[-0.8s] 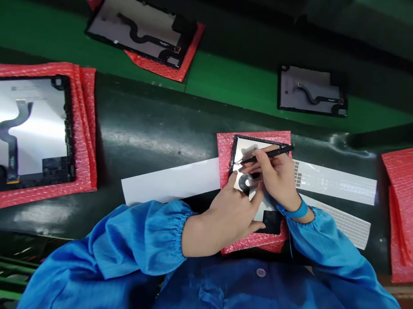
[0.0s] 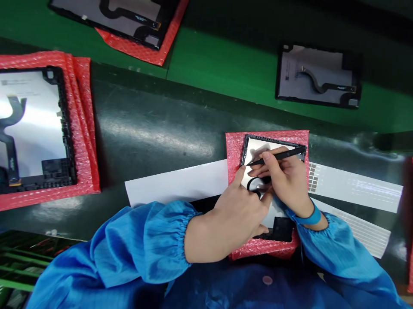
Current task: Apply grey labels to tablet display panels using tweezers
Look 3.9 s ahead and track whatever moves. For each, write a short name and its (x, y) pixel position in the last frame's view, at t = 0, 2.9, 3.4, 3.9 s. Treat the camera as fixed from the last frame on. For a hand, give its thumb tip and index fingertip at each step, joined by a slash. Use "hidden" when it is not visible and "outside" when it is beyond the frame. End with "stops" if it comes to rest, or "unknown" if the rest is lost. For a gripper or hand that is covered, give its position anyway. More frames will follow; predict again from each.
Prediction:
black tweezers: (276, 156) (364, 227) (253, 209) (304, 260)
tablet display panel: (319, 76) (252, 46) (202, 15) (265, 177)
pink bubble wrap bag: hidden (377, 222) (254, 176) (281, 214)
left hand: (264, 230)/(263, 190) (227, 63)/(199, 51) (156, 12)/outside (235, 125)/(220, 108)
right hand: (262, 153)/(260, 159) (354, 225)/(352, 220) (254, 209)/(253, 207) (277, 251)/(289, 263)

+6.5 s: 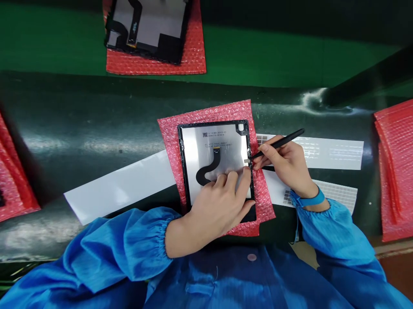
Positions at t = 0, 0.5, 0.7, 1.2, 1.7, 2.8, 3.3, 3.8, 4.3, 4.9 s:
black tweezers: (278, 143) (278, 144) (278, 144) (345, 159) (325, 194) (291, 166) (205, 144) (204, 145) (209, 144) (329, 155)
pink bubble wrap bag: (216, 168) (216, 168) (216, 168) (216, 168) (216, 168) (216, 168) (216, 168) (216, 168) (216, 168) (215, 177)
left hand: (249, 199)/(246, 171) (249, 199)/(248, 166) (250, 199)/(248, 164) (248, 196)/(245, 157) (274, 244)/(281, 206) (268, 255)/(265, 213) (231, 224)/(223, 178) (221, 210)/(221, 181) (217, 203)/(207, 184) (191, 147)/(178, 137)
right hand: (261, 144)/(260, 151) (260, 145)/(262, 151) (259, 146)/(261, 153) (317, 151)/(316, 156) (305, 190)/(305, 191) (269, 165)/(270, 170) (180, 146)/(195, 153) (180, 148)/(194, 155) (182, 142)/(200, 149) (315, 147)/(303, 153)

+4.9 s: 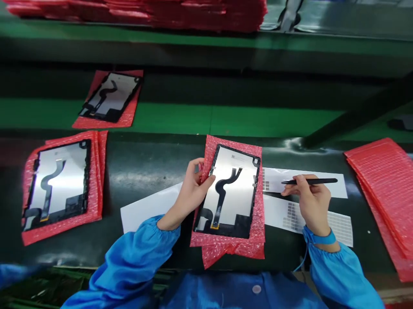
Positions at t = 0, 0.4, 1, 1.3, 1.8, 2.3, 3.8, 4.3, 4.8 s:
black tweezers: (310, 181) (350, 193) (321, 188) (291, 176) (291, 175) (273, 166) (323, 193) (316, 219) (316, 219)
tablet display panel: (228, 191) (245, 115) (242, 101) stops
pink bubble wrap bag: (229, 196) (247, 118) (243, 102) stops
left hand: (216, 174)/(207, 168) (234, 106)/(227, 97) unknown
right hand: (298, 175)/(294, 180) (338, 182)/(328, 188) (307, 185)/(303, 186) (279, 175)/(278, 178) (278, 171)/(279, 177) (264, 165)/(265, 172) (307, 188)/(306, 192) (301, 216)/(301, 218) (299, 215)/(299, 217)

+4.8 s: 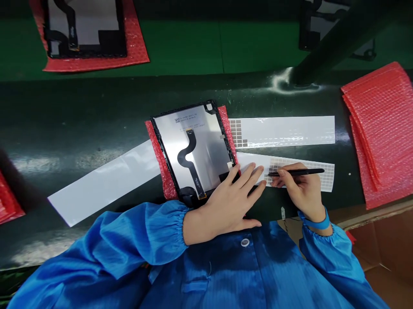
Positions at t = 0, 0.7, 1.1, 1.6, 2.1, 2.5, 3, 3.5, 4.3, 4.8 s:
black tweezers: (296, 173) (195, 132) (173, 129) (178, 128) (233, 130) (247, 131) (353, 122) (394, 136) (216, 181) (215, 180)
tablet display panel: (196, 154) (196, 159) (191, 160) (188, 160) (194, 163) (183, 149) (121, 106) outside stops
tablet display panel: (337, 26) (337, 26) (337, 26) (337, 26) (337, 26) (337, 26) (337, 26) (337, 26) (337, 26) (221, 45)
pink bubble wrap bag: (194, 165) (194, 165) (194, 165) (194, 165) (194, 165) (172, 173) (104, 127) outside stops
pink bubble wrap bag: (381, 124) (381, 124) (381, 124) (381, 124) (381, 124) (381, 124) (381, 124) (380, 131) (204, 171) (203, 169)
left hand: (261, 224)/(263, 182) (230, 206)/(213, 174) (219, 196)/(204, 162) (215, 197)/(203, 163) (167, 168)/(160, 181) (159, 132)/(144, 108) unknown
right hand: (278, 172)/(278, 173) (177, 136)/(192, 141) (150, 132)/(170, 140) (157, 134)/(171, 140) (215, 126)/(223, 135) (237, 122)/(233, 134) (367, 103)/(317, 127) (391, 122)/(370, 135) (210, 186)/(205, 170) (209, 186)/(205, 172)

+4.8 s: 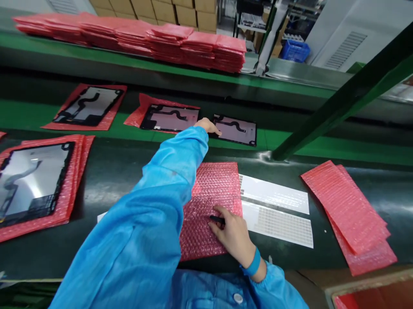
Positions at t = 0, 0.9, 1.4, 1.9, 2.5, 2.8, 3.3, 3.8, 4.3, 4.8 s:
black tweezers: (217, 220) (274, 185) (261, 186) (262, 185) (247, 179) (247, 179) (247, 180) (278, 191) (281, 224) (280, 223)
tablet display panel: (234, 130) (209, 210) (213, 206) (212, 204) (212, 204) (211, 202) stops
pink bubble wrap bag: (210, 209) (213, 198) stops
left hand: (221, 119)/(216, 121) (228, 241)/(240, 240) (237, 259)/(245, 260) (234, 233)/(237, 222) (233, 218)/(234, 202) (233, 217)/(234, 200) (233, 217)/(233, 197) (232, 216)/(232, 194) (256, 272)/(258, 232) (256, 274)/(258, 233)
right hand: (212, 224)/(211, 211) (269, 179)/(266, 187) (251, 184)/(254, 187) (251, 182)/(255, 187) (238, 178)/(242, 183) (238, 179)/(242, 183) (237, 180)/(241, 184) (267, 187)/(270, 194) (268, 221)/(270, 225) (268, 219)/(270, 224)

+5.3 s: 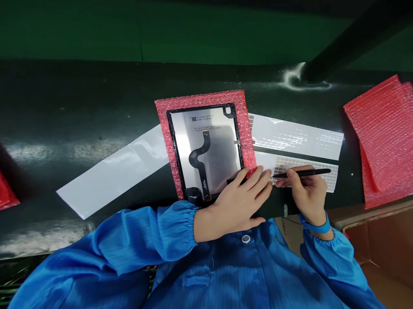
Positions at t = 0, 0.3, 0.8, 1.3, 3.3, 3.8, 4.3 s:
black tweezers: (301, 173) (303, 172) (254, 139) (191, 124) hidden hidden hidden
tablet display panel: (205, 154) (205, 154) (210, 158) (213, 161) (197, 152) (188, 31) outside
pink bubble wrap bag: (206, 150) (206, 150) (206, 150) (206, 150) (195, 150) (195, 40) outside
left hand: (264, 218)/(271, 183) (264, 218)/(270, 183) (242, 216)/(229, 190) (224, 200)/(215, 165) (181, 144)/(168, 120) outside (171, 84)/(160, 65)
right hand: (286, 171)/(287, 174) (290, 169)/(290, 174) (236, 141)/(243, 147) (169, 126)/(185, 134) unknown

